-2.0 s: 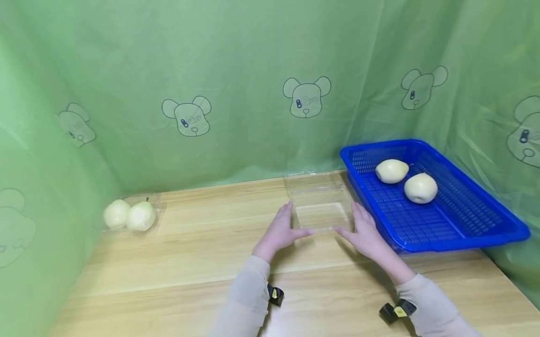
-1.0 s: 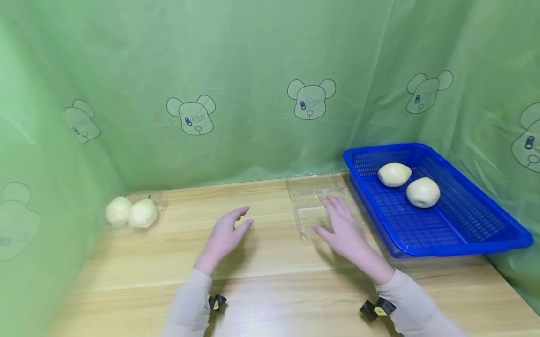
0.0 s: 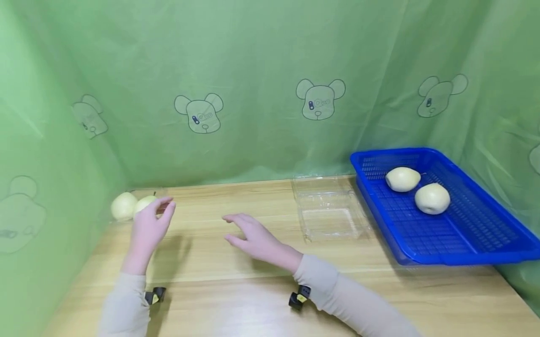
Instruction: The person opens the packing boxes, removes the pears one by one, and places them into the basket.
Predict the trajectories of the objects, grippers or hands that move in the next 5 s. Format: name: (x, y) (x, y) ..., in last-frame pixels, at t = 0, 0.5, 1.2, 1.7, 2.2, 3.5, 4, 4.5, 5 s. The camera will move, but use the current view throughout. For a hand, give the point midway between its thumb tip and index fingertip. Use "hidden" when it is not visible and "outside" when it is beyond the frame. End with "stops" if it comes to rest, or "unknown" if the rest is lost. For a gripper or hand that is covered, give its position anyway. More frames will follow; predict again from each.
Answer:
clear plastic pear packing box: (139, 207) (139, 207) (139, 207) (137, 208) (140, 208) (161, 212) (175, 211) (191, 211) (206, 211)
pale yellow pear: (145, 204) (145, 204) (145, 204) (146, 209) (148, 210) (173, 214) (186, 215) (203, 214) (219, 214)
pale yellow pear: (124, 207) (124, 207) (124, 207) (123, 204) (126, 206) (148, 211) (163, 210) (177, 210) (193, 210)
left hand: (188, 199) (154, 197) (138, 201) stops
right hand: (237, 225) (202, 223) (180, 206) (177, 203) (182, 203) (205, 210) (218, 211) (235, 211) (250, 211)

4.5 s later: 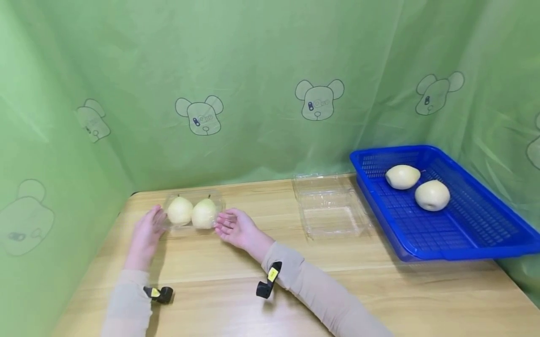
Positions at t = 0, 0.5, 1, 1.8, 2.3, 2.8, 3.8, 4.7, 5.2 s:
clear plastic pear packing box: (193, 212) (208, 212) (223, 212) (241, 213) (247, 214) stops
pale yellow pear: (205, 214) (221, 213) (235, 215) (254, 215) (260, 216) stops
pale yellow pear: (180, 211) (195, 211) (209, 211) (227, 214) (233, 215) stops
left hand: (172, 206) (190, 206) (203, 207) (220, 210) (225, 210) (225, 209) (224, 204) (262, 215) (280, 238)
right hand: (236, 211) (252, 211) (267, 212) (286, 213) (293, 215) (295, 219) (292, 217) (286, 193) (283, 200)

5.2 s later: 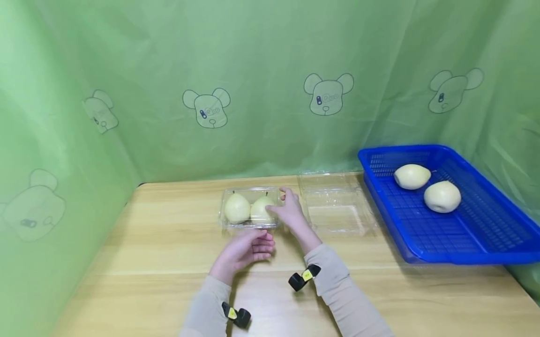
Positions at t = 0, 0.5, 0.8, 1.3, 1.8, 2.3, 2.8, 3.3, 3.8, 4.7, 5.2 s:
left hand: (284, 234) (278, 227) (276, 226) (277, 226) (276, 227) (276, 227) (275, 227) (282, 230) (282, 228) (276, 225) (275, 226)
right hand: (287, 196) (287, 197) (287, 198) (288, 200) (291, 201) (292, 200) (292, 199) (293, 196) (291, 195) (284, 203) (282, 209)

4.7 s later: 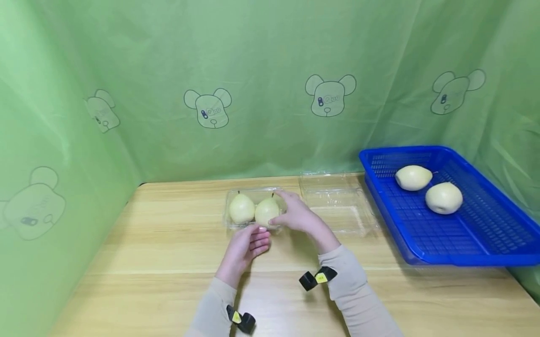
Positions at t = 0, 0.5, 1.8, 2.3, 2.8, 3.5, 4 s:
right hand: (285, 204) (283, 210) (277, 208) (277, 206) (283, 192) (286, 189) (289, 185)

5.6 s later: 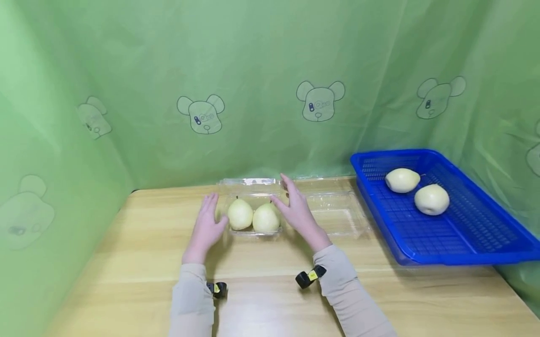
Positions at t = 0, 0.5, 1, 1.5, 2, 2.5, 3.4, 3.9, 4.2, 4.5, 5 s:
right hand: (289, 184) (289, 184) (287, 187) (288, 186) (287, 188) (286, 190) stops

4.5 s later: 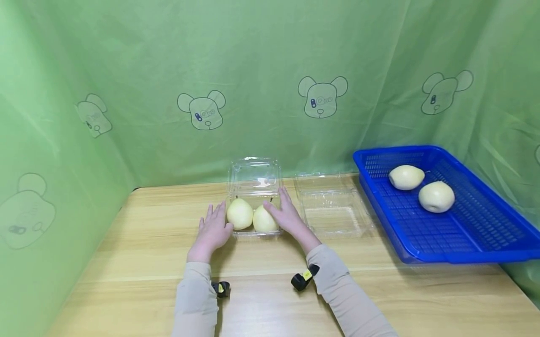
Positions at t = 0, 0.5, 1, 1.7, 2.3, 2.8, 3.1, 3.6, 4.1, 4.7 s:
right hand: (286, 193) (287, 192) (289, 192) (287, 189) (276, 201) (272, 212) (269, 214) (266, 216) stops

